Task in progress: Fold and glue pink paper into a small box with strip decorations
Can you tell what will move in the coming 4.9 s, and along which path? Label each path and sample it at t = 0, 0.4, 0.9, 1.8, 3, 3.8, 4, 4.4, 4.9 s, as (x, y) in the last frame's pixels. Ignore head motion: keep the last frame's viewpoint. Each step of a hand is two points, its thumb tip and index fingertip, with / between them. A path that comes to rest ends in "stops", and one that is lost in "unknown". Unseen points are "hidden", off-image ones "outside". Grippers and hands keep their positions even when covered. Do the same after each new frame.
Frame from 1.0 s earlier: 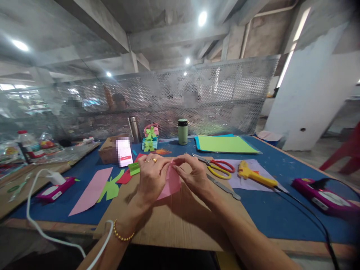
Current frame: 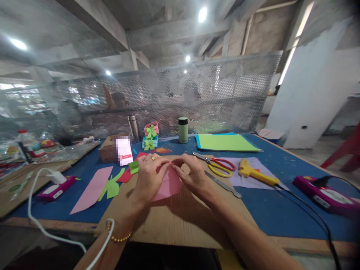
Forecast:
pink folded paper box: (169, 184) (169, 185) (168, 185) (164, 191) (162, 191) (169, 183) (171, 181) (173, 187) (174, 196)
left hand: (168, 163)/(170, 163) (168, 163)/(171, 164) (167, 163)/(169, 165) (169, 167)/(173, 170) (166, 166)/(168, 169) (166, 165)/(168, 163) (166, 165)/(168, 166) (166, 167)/(168, 170) (169, 175)/(173, 175)
right hand: (173, 165)/(173, 167) (174, 165)/(173, 169) (173, 165)/(170, 165) (174, 169)/(175, 174) (174, 168)/(173, 172) (174, 169)/(170, 170) (176, 171)/(172, 170) (177, 166)/(172, 172) (174, 171)/(174, 176)

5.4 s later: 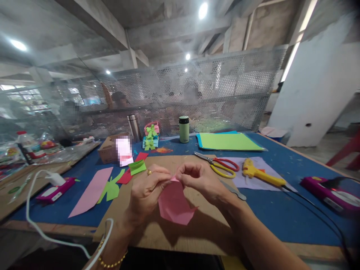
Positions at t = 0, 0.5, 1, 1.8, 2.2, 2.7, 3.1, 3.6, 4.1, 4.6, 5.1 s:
pink folded paper box: (175, 202) (175, 202) (175, 200) (173, 203) (174, 206) (176, 206) (170, 175) (178, 156) (166, 183) (172, 184) (174, 180)
left hand: (169, 181)/(174, 181) (171, 180)/(174, 181) (168, 178)/(170, 179) (168, 179)/(170, 180) (166, 178)/(168, 180) (170, 178)/(169, 184) (159, 162)/(162, 164) (175, 172)/(180, 163) unknown
right hand: (175, 179)/(177, 184) (175, 180)/(179, 184) (176, 178)/(171, 180) (176, 179)/(172, 183) (179, 173)/(175, 171) (175, 178)/(178, 184) (192, 159)/(189, 168) (184, 160)/(189, 177) (185, 173)/(190, 186) (180, 168)/(191, 176) (185, 166)/(194, 173)

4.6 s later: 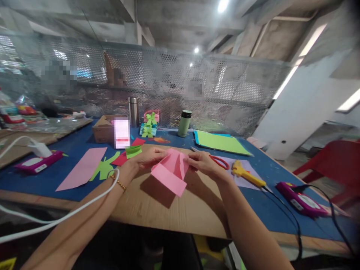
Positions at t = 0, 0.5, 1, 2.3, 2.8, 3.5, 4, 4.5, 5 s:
pink folded paper box: (171, 171) (173, 168) (179, 168) (181, 174) (181, 173) (179, 175) (173, 172) (173, 175) (171, 175)
yellow hot glue gun: (246, 175) (246, 175) (246, 175) (246, 175) (246, 175) (246, 175) (246, 175) (240, 171) (240, 170)
right hand: (182, 158)/(190, 167) (185, 157)/(192, 165) (188, 163)/(191, 169) (192, 180)/(184, 176) (192, 175)/(182, 170) (211, 172)/(201, 167) (208, 169)/(203, 166) (249, 178)/(245, 178) (241, 174)/(246, 174)

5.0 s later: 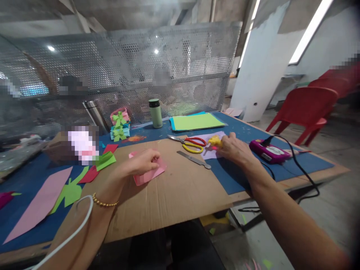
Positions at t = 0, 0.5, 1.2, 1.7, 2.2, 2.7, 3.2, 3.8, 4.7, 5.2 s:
pink folded paper box: (148, 171) (148, 171) (148, 172) (149, 173) (145, 172) (151, 162) (151, 153) stops
yellow hot glue gun: (217, 142) (194, 159) (194, 155) (198, 155) (198, 154) (176, 123) (180, 132) (174, 138) stops
left hand: (155, 166)/(154, 166) (156, 168)/(152, 165) (158, 167)/(164, 164) (160, 168)/(164, 164) (156, 165)/(153, 162) (148, 147)/(147, 150) (146, 142)/(146, 144) stops
right hand: (218, 146)/(223, 144) (196, 166)/(191, 169) (196, 160)/(196, 169) (202, 162)/(199, 170) (202, 159)/(199, 168) (179, 128)/(175, 142) (183, 141)/(176, 147) (177, 146)/(173, 150) (179, 146)/(177, 151) (179, 146)/(179, 152)

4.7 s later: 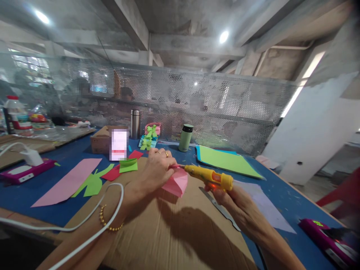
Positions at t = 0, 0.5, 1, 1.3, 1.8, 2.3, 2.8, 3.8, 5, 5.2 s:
right hand: (214, 189)/(206, 191) (215, 190)/(208, 194) (215, 189)/(208, 193) (211, 191)/(206, 193) (214, 191)/(211, 195) (216, 192)/(207, 194) (215, 192)/(209, 198) (215, 189)/(209, 197) (215, 189)/(211, 197) (215, 190)/(213, 198)

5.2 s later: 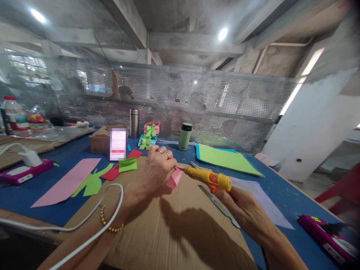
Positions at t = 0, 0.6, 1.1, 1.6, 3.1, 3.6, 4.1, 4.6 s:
pink folded paper box: (174, 177) (177, 177) (181, 180) (188, 186) (180, 201) (187, 180) (189, 188) (177, 208)
yellow hot glue gun: (210, 178) (221, 177) (245, 178) hidden (259, 204) stops
left hand: (176, 164)/(175, 168) (178, 162)/(178, 166) (180, 164)/(184, 167) (188, 169)/(190, 173) (188, 177)/(189, 177) (180, 163)/(183, 163) (183, 172)/(173, 175) (167, 193)/(166, 193)
right hand: (214, 187)/(212, 196) (224, 188)/(221, 199) (247, 187)/(246, 186) (219, 182)/(214, 175) (189, 178)/(192, 184) (205, 167)/(205, 174) (195, 172)/(199, 180) (187, 190)/(192, 197)

